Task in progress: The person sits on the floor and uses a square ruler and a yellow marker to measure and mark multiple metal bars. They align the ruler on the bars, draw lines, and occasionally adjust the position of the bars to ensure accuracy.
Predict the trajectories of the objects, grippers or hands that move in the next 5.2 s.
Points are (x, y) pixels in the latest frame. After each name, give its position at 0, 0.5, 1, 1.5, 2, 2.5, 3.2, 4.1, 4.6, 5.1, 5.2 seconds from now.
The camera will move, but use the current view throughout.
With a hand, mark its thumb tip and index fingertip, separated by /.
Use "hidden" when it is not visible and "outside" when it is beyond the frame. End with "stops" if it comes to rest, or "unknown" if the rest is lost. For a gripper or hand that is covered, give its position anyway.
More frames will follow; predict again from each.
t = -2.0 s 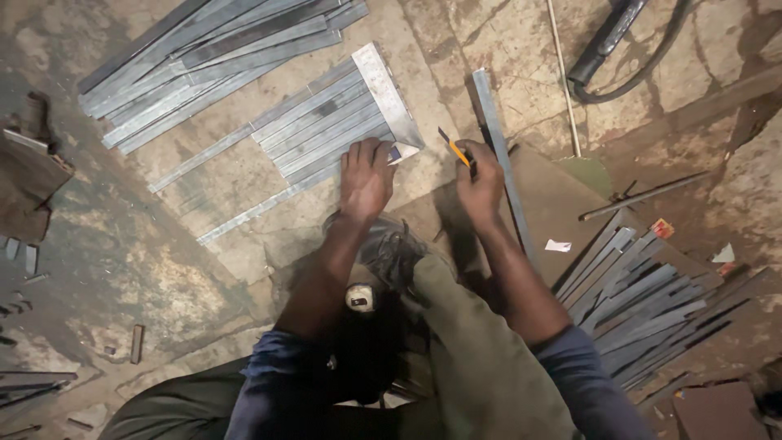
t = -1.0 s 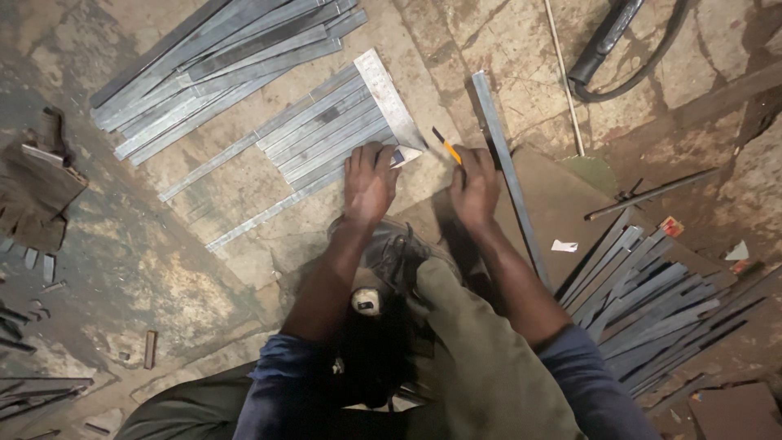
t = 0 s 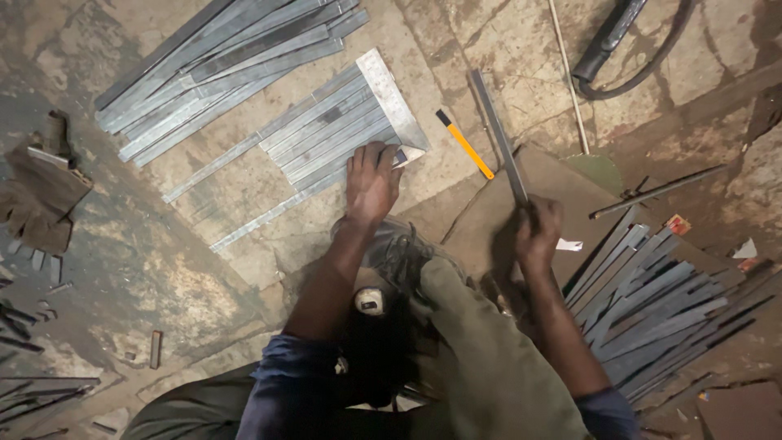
steel try square ruler: (395, 106) (391, 107) (391, 107) (392, 104) (392, 103) (393, 103) (392, 103) (403, 121) stops
long grey metal bar: (516, 183) (483, 176) (482, 178) (486, 182) (486, 184) (486, 183) (507, 212) (522, 181) (524, 178) (528, 169) (521, 171)
left hand: (399, 173)/(395, 145) (398, 172)/(394, 145) (396, 172)/(394, 144) (398, 170)/(395, 143) (400, 170)/(395, 142) (401, 170)/(396, 143) (399, 169)/(395, 144) (347, 326)/(377, 278) (377, 412)/(421, 358) outside outside
right hand: (524, 212)/(527, 199) (488, 192)/(488, 168) (489, 193)/(487, 170) (492, 197)/(490, 176) (490, 197)/(490, 175) (493, 195)/(490, 172) (513, 225)/(510, 205) (535, 208)/(541, 191) (505, 213)/(513, 189) (494, 199)/(505, 172) (492, 200)/(498, 177)

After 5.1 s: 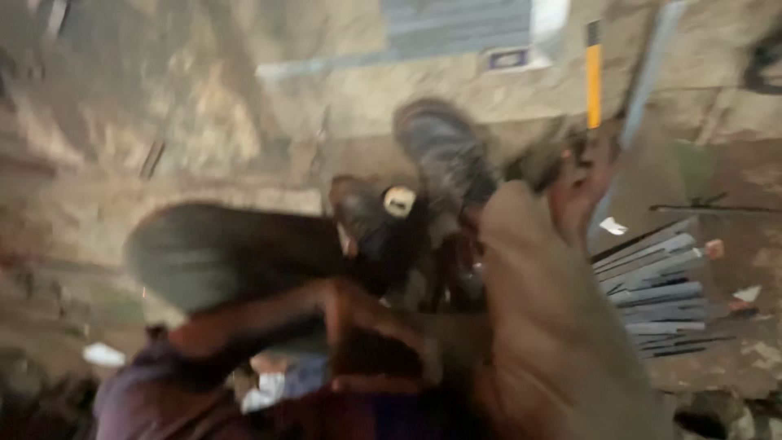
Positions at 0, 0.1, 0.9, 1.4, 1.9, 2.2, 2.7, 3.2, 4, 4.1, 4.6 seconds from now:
yellow marker with black tip: (594, 76) (594, 76) (597, 103) (588, 94) (593, 94) (601, 96) (594, 109) (583, 107) (556, 105) (553, 103) (549, 87)
long grey metal bar: (628, 137) (611, 139) (714, 157) stops
left hand: (349, 381)/(426, 354) (346, 382)/(422, 357) (436, 266)/(440, 260) (499, 103)/(508, 71) (486, 106)/(498, 81) (489, 105)/(498, 82) (495, 101)/(504, 80) (494, 102)/(503, 77) (494, 100)/(504, 77) (493, 100)/(504, 76) (495, 98)/(498, 82)
right hand: (567, 155)/(598, 131) (567, 155)/(596, 130) (579, 108)/(592, 85) (582, 112)/(601, 93) (584, 117)/(595, 99) (591, 111)/(600, 101) (573, 108)/(578, 88) (569, 104)/(575, 79) (549, 110)/(554, 71) (546, 112)/(550, 69) (545, 98)/(546, 45)

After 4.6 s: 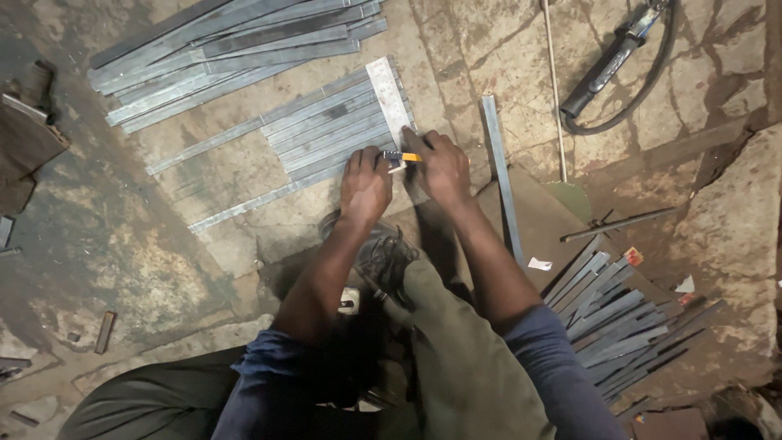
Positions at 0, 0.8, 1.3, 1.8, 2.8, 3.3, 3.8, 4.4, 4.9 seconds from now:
yellow marker with black tip: (415, 158) (414, 159) (413, 154) (417, 146) (419, 95) (408, 90) hidden hidden hidden
left hand: (386, 173)/(384, 161) (385, 173)/(384, 160) (391, 156)/(378, 110) (399, 140)/(380, 71) (392, 132)/(380, 71) (381, 113)/(379, 74) (379, 115)/(378, 75) (380, 119)/(379, 78) (402, 143)/(381, 77)
right hand: (423, 164)/(405, 128) (421, 165)/(405, 129) (421, 157)/(405, 130) (424, 150)/(410, 125) (421, 100)/(418, 79) (407, 93)/(409, 83) (399, 84)/(403, 80) (397, 89)/(402, 91) (432, 150)/(436, 152)

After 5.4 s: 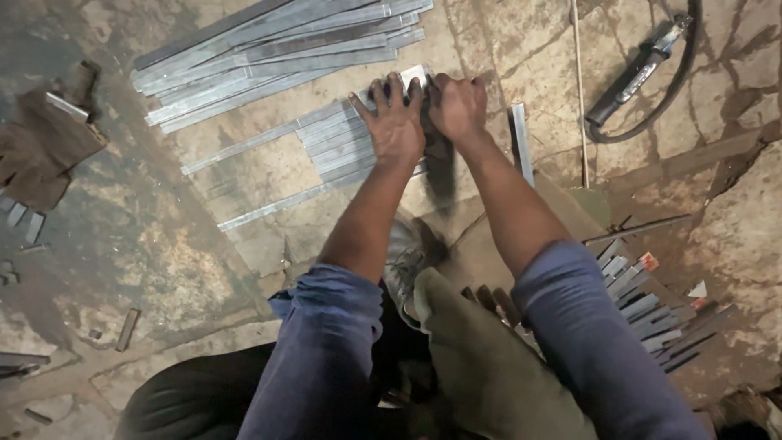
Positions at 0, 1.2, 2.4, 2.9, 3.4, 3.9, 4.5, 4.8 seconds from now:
steel try square ruler: (422, 110) (449, 90) (345, 141) (370, 136) (369, 132) stops
yellow marker with black tip: hidden (477, 153) (473, 137) (466, 140) (459, 129) (427, 132) (410, 151) (409, 150)
left hand: (412, 120)/(414, 82) (447, 126)/(433, 78) (350, 203)/(342, 179) (365, 196)/(360, 173) stops
right hand: (434, 90)/(435, 89) (478, 127)/(477, 133) (474, 111)/(471, 111) (462, 118)/(461, 118) (450, 120)/(450, 118) (415, 132)/(418, 124) (386, 158)/(372, 125) (387, 158)/(372, 124)

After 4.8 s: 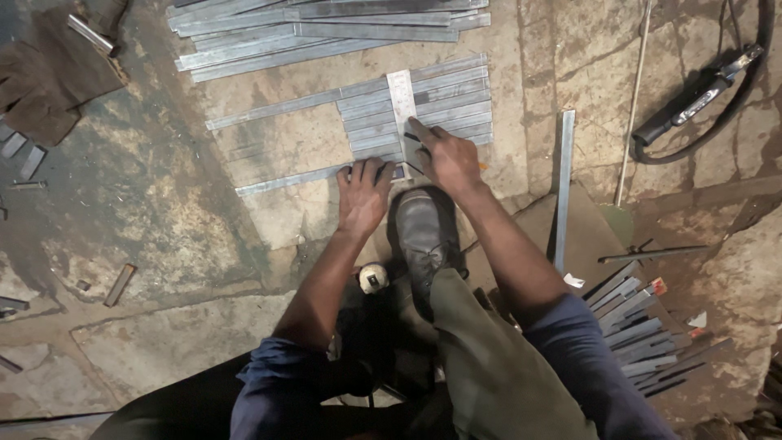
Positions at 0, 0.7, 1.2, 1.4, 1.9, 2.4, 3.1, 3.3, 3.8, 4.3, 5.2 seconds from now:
steel try square ruler: (404, 120) (406, 122) (404, 120) (405, 122) (404, 121) (403, 121) (411, 129) (412, 131) (406, 130) (418, 136) (413, 126)
yellow marker with black tip: (446, 152) (450, 155) (449, 153) (448, 155) (427, 112) (432, 141) (436, 141) (437, 141) (440, 141) (460, 184) (485, 179)
left hand: (389, 185)/(392, 163) (404, 157)/(397, 87) (404, 151)/(402, 82) (404, 150)/(402, 82) (399, 151)/(399, 88) (394, 125)/(402, 85) (410, 140)/(403, 87) (410, 155)/(401, 87) (403, 158)/(400, 94) (419, 161)/(411, 89) (402, 187)/(398, 162)
right hand: (421, 155)/(413, 116) (416, 153)/(410, 123) (420, 150)/(410, 122) (419, 147)/(410, 122) (421, 104)/(428, 93) (420, 104)/(422, 101) (430, 155)/(430, 153) (435, 178)/(440, 178) (433, 107)/(436, 103) (451, 183)/(451, 174) (496, 164)/(479, 158)

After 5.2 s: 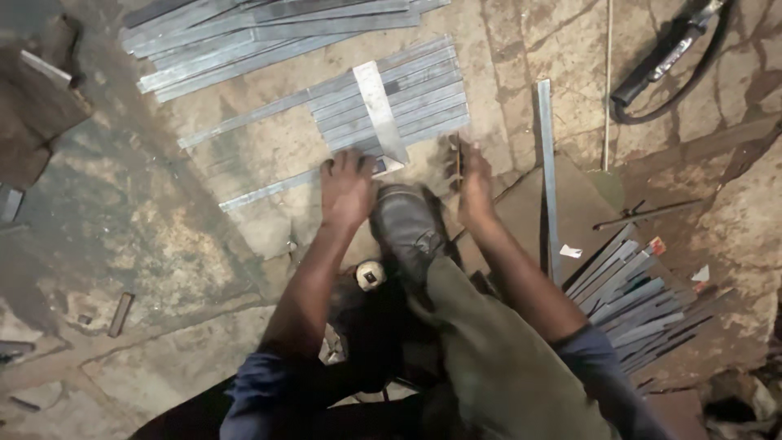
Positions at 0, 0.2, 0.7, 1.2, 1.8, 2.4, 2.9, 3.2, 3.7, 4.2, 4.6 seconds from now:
steel try square ruler: (380, 116) (378, 119) (362, 124) (354, 141) (351, 135) (347, 141) stops
yellow marker with black tip: (459, 161) (461, 152) (416, 164) (366, 177) (258, 225) (260, 234) stops
left hand: (377, 179)/(370, 154) (369, 181)/(365, 160) (386, 202)/(365, 178) (357, 190)/(360, 181) (266, 225)/(241, 229) (354, 213)/(345, 206) (358, 211)/(351, 204) (366, 213)/(354, 201) (388, 196)/(386, 175) stops
right hand: (469, 145)/(451, 140) (461, 153)/(463, 136) (393, 190)/(381, 170) (379, 216)/(364, 184) (395, 190)/(375, 168) (386, 189)/(371, 168) (384, 189)/(369, 170) (382, 191)/(369, 170) (369, 156)/(337, 118) (366, 150)/(331, 112) (365, 149)/(329, 110)

